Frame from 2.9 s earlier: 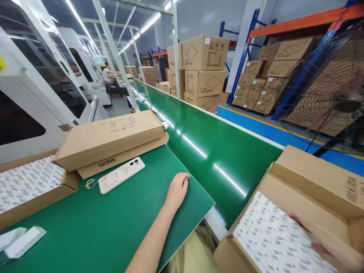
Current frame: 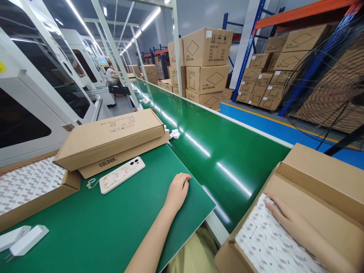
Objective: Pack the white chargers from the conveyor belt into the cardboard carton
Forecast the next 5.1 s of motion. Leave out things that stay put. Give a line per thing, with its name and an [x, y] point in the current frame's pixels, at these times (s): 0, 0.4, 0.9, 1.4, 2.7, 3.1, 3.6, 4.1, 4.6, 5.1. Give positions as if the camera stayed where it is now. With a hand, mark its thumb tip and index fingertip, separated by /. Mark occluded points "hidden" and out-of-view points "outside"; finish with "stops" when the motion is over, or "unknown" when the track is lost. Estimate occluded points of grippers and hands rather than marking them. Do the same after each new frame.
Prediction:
bunch of white chargers: [175, 134] [175, 134] [175, 134] [175, 134] [175, 134] [175, 134] [175, 134] [162, 143] [157, 139] [159, 144]
left hand: [186, 179]/[192, 180] [186, 179]/[192, 180] [191, 183]/[196, 178] [192, 185]/[197, 178] [190, 183]/[197, 178] [189, 183]/[196, 178] [185, 179]/[194, 174] stops
right hand: [267, 203]/[262, 194] [267, 202]/[262, 193] [267, 203]/[262, 194] [267, 202]/[262, 193] [289, 192]/[278, 188] [255, 175]/[252, 172] [201, 158]/[190, 153] [203, 160]/[199, 164] [193, 164]/[191, 167] [197, 154]/[196, 156]

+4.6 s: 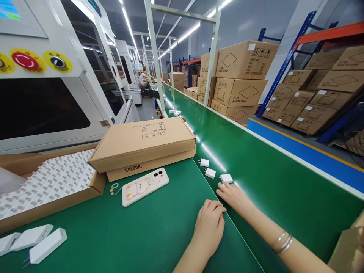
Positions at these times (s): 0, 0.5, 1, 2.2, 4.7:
bunch of white chargers: [225, 180] [225, 184] [239, 191] hidden hidden
white USB charger: [205, 163] [205, 163] [205, 163] [205, 163] [275, 246]
left hand: [219, 214]/[229, 213] [220, 214]/[229, 213] [219, 213]/[229, 213] [221, 213]/[229, 215] [277, 269]/[277, 257]
right hand: [224, 192]/[221, 195] [230, 180]/[227, 181] [238, 193]/[237, 186] outside unknown

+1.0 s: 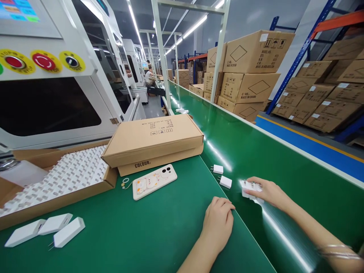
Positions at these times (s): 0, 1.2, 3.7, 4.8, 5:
white USB charger: [226, 182] [226, 182] hidden [251, 225] [249, 225]
white USB charger: [218, 169] [218, 169] [300, 254] hidden hidden
left hand: [228, 210]/[238, 211] [230, 211]/[238, 213] [290, 270]/[289, 258] [272, 248]/[279, 244] [271, 248]/[280, 244]
right hand: [247, 191]/[246, 185] outside unknown

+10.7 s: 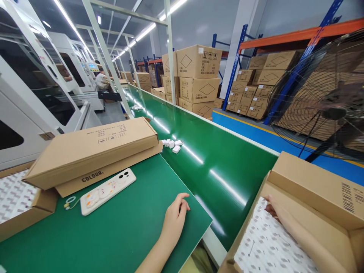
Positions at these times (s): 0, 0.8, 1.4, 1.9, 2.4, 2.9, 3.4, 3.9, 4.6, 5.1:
bunch of white chargers: [176, 146] [176, 146] [176, 146] [176, 146] [176, 146] [174, 154] [176, 158] [170, 174] [171, 173] [191, 181]
right hand: [267, 194]/[260, 201] [266, 197]/[266, 212] unknown

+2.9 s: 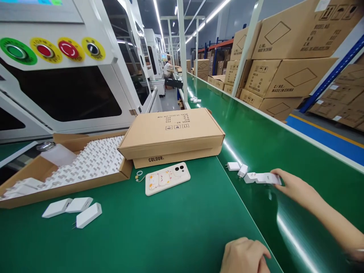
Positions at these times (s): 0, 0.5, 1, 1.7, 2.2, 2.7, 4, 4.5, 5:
bunch of white chargers: [264, 178] [269, 186] [285, 223] [279, 217] outside hidden hidden hidden hidden
pair of white chargers: [238, 168] [238, 168] [238, 168] [238, 168] [238, 168] [238, 168] [296, 247] outside hidden
left hand: [258, 258]/[272, 261] [256, 254]/[270, 258] [257, 254]/[272, 260] [258, 253]/[273, 261] [261, 253]/[272, 263] [277, 246]/[278, 243] [290, 248]/[289, 230] outside unknown
right hand: [274, 184]/[268, 177] [268, 190]/[265, 182] [283, 226]/[285, 219] [267, 211]/[278, 204] [315, 244]/[312, 233] unknown

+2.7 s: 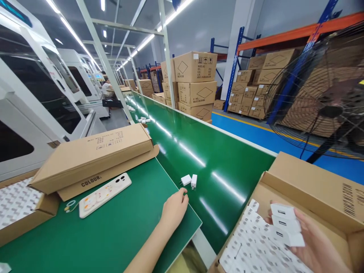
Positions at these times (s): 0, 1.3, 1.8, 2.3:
pair of white chargers: [190, 180] [199, 192] [216, 204] [231, 241]
left hand: [185, 195]/[189, 194] [198, 194]/[199, 185] [220, 213]/[221, 202] [247, 266]/[242, 236]
right hand: [290, 212]/[272, 206] [262, 208]/[257, 204] [263, 209]/[257, 199] [260, 213]/[254, 198]

